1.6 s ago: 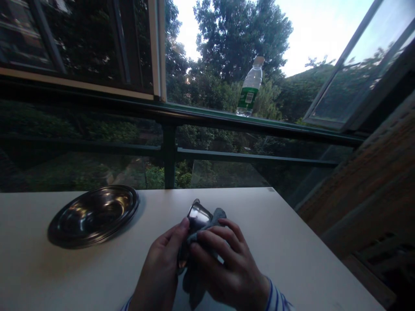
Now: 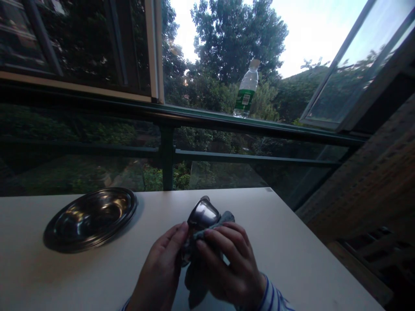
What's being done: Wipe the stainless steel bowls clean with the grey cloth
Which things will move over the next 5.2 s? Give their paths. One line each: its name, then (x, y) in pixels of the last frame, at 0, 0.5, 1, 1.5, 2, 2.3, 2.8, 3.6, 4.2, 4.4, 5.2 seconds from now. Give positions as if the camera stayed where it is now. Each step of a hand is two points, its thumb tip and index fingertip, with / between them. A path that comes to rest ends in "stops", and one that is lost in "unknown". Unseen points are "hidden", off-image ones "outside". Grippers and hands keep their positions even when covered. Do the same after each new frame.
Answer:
small stainless steel bowl: (200, 230) (200, 233) (202, 234) (206, 238) (206, 241) (204, 240) (199, 232) (200, 233) stops
grey cloth: (206, 253) (212, 261) (209, 262) (214, 262) (217, 263) (213, 268) (213, 230) (210, 242) (204, 264) (212, 237) (210, 249)
left hand: (191, 225)/(199, 221) (194, 226)/(204, 224) (198, 230)/(206, 228) (204, 236)/(214, 233) (204, 236)/(215, 234) (202, 232)/(212, 231) (193, 227)/(203, 226) unknown
right hand: (208, 265)/(199, 248) (223, 236)/(214, 220) (222, 237)/(212, 221) (223, 234)/(213, 218) (223, 237)/(213, 221) (219, 239)/(209, 223) (198, 267)/(183, 256) (202, 263)/(192, 242) (207, 262)/(199, 243) (206, 267)/(197, 251) (208, 261)/(197, 245)

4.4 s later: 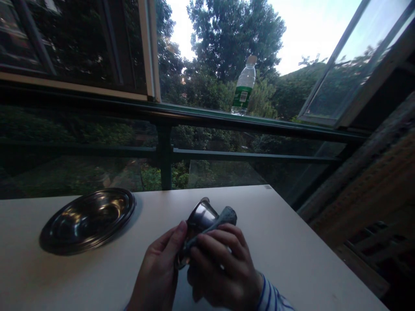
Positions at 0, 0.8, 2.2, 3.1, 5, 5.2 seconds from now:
small stainless steel bowl: (198, 232) (198, 234) (200, 243) (199, 243) (195, 228) (198, 231)
grey cloth: (211, 236) (209, 247) (210, 267) (213, 260) (203, 236) (204, 267)
left hand: (188, 227)/(197, 223) (190, 228)/(198, 229) (200, 232)/(207, 233) (197, 229)/(206, 230) (185, 226)/(194, 220) (188, 229)/(199, 230)
right hand: (205, 266)/(195, 250) (207, 260)/(196, 244) (216, 240)/(203, 228) (218, 231)/(206, 218) (199, 268)/(189, 255) (216, 239)/(209, 223)

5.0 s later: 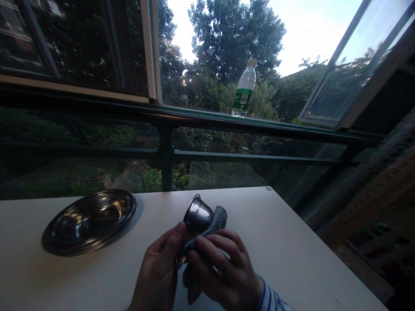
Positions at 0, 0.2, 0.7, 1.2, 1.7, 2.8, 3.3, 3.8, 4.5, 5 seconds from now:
small stainless steel bowl: (196, 230) (199, 233) (199, 234) (200, 237) (198, 237) (197, 239) (199, 238) (202, 239) (205, 241) (204, 242)
grey cloth: (204, 238) (205, 269) (210, 266) (211, 267) (207, 272) (206, 264) (205, 270) (205, 260) (226, 251) (218, 257)
left hand: (186, 227)/(195, 221) (189, 230)/(200, 231) (191, 229)/(201, 227) (195, 229)/(204, 230) (194, 233)/(203, 229) (194, 228)/(206, 225) (197, 229)/(208, 226) unknown
right hand: (200, 270)/(190, 256) (217, 241)/(210, 224) (220, 239)/(211, 221) (219, 242)/(208, 222) (211, 252)/(201, 228) (214, 244)/(204, 220) (212, 250)/(202, 225) (204, 262)/(195, 242) (230, 222)/(218, 209) (221, 234)/(210, 215)

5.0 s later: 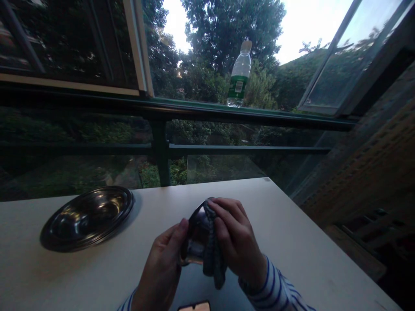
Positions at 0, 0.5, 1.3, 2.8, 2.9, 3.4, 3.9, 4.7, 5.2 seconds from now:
small stainless steel bowl: (200, 233) (200, 232) (201, 230) (193, 231) (187, 230) (178, 218) (183, 220) stops
grey cloth: (213, 247) (217, 215) (228, 213) (214, 247) (212, 248) (200, 246) (199, 231) (214, 215) (201, 216)
right hand: (217, 225)/(205, 207) (198, 256)/(184, 240) (203, 249)/(192, 222) (220, 225)/(209, 200) (219, 226)/(207, 202) (212, 230)/(204, 207) (196, 260)/(178, 249) (223, 224)/(213, 207) (206, 240)/(193, 224)

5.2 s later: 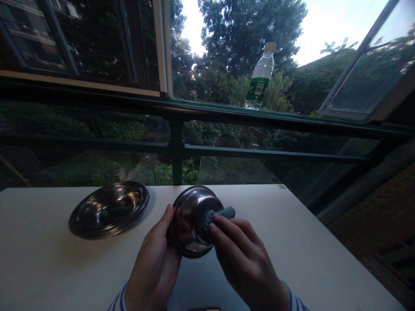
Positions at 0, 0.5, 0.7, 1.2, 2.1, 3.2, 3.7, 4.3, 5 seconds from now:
small stainless steel bowl: (196, 221) (195, 225) (199, 227) (200, 235) (204, 233) (203, 235) (203, 236) (196, 223) (193, 219)
grey cloth: (217, 219) (210, 225) (214, 223) (218, 221) (213, 231) (223, 219) (226, 217) (228, 227) (218, 220)
left hand: (179, 208)/(191, 202) (180, 209)/(192, 207) (186, 210)/(195, 207) (188, 213)/(200, 210) (191, 213)/(199, 213) (195, 211)/(203, 213) (192, 209)/(201, 210) (177, 203)/(188, 196) (173, 202)/(183, 194)
right hand: (221, 244)/(209, 226) (212, 251)/(200, 236) (219, 244)/(208, 227) (222, 243)/(212, 224) (214, 260)/(200, 245) (225, 245)/(213, 228) (229, 240)/(217, 223) (234, 240)/(219, 223) (223, 244)/(211, 228)

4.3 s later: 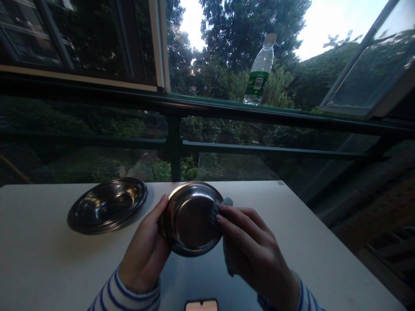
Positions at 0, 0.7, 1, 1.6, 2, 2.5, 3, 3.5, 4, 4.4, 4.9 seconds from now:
small stainless steel bowl: (193, 219) (190, 214) (200, 220) (198, 221) (195, 222) (198, 227) (188, 214) (186, 211) (198, 218) (200, 229) (188, 213)
grey cloth: (224, 221) (215, 215) (212, 224) (223, 208) (210, 222) (208, 216) (213, 224) (215, 212) (212, 230) (218, 211) (208, 217)
left hand: (174, 198)/(185, 191) (170, 197)/(181, 190) (181, 204)/(192, 200) (184, 204)/(193, 200) (183, 204)/(190, 205) (190, 209)/(199, 210) (172, 198)/(178, 199) (163, 195)/(174, 188) (180, 202)/(189, 204) (192, 210)/(198, 209) (170, 199)/(180, 193)
right hand: (231, 234)/(215, 217) (220, 238)/(208, 223) (206, 254)/(193, 239) (224, 230)/(213, 212) (207, 251)/(193, 238) (211, 241)/(198, 226) (195, 267)/(183, 256) (216, 243)/(206, 232) (194, 268)/(181, 253) (217, 235)/(207, 216) (216, 241)/(204, 224)

